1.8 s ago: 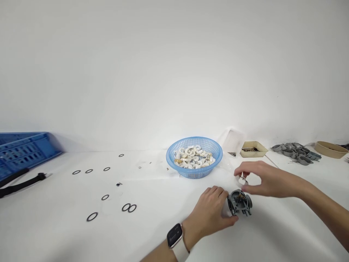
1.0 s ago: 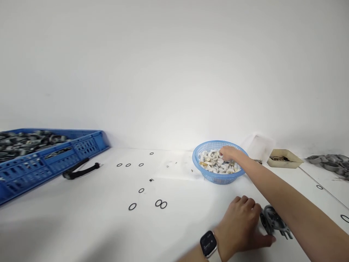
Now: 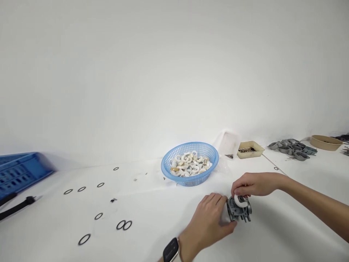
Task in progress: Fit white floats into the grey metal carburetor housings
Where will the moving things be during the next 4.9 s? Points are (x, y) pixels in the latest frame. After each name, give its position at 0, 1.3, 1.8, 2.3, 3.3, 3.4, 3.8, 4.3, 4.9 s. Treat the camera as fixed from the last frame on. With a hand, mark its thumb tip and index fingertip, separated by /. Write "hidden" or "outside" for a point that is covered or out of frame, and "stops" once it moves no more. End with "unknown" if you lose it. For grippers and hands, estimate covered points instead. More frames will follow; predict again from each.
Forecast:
left hand: (232, 224)/(229, 206) (237, 211)/(243, 203) (239, 207)/(240, 197) (239, 206)/(235, 192) (236, 208)/(236, 195) (236, 207)/(235, 195) (237, 208)/(234, 194) (237, 210)/(235, 196) (239, 208)/(238, 195)
right hand: (235, 193)/(234, 202) (236, 158)/(235, 161) (234, 157)/(235, 160) (232, 158)/(235, 161) (243, 186)/(247, 194) (241, 189)/(246, 196) (240, 190)/(245, 197) (240, 192)/(243, 197) (240, 192)/(239, 196)

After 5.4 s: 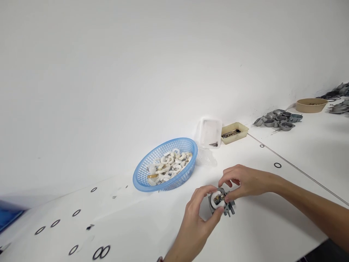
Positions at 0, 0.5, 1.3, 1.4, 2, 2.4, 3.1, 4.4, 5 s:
left hand: (219, 207)/(217, 191) (220, 205)/(217, 192) (219, 204)/(218, 192) (219, 204)/(219, 193) (220, 203)/(219, 194) (219, 203)/(219, 193) (217, 203)/(218, 191) (213, 201)/(213, 193) (212, 201)/(213, 193)
right hand: (225, 204)/(220, 193) (224, 202)/(220, 195) (224, 200)/(225, 200) (224, 200)/(226, 200) (225, 200)/(226, 200) (225, 202)/(225, 199) (224, 207)/(221, 197) (226, 219)/(210, 196) (224, 222)/(213, 201)

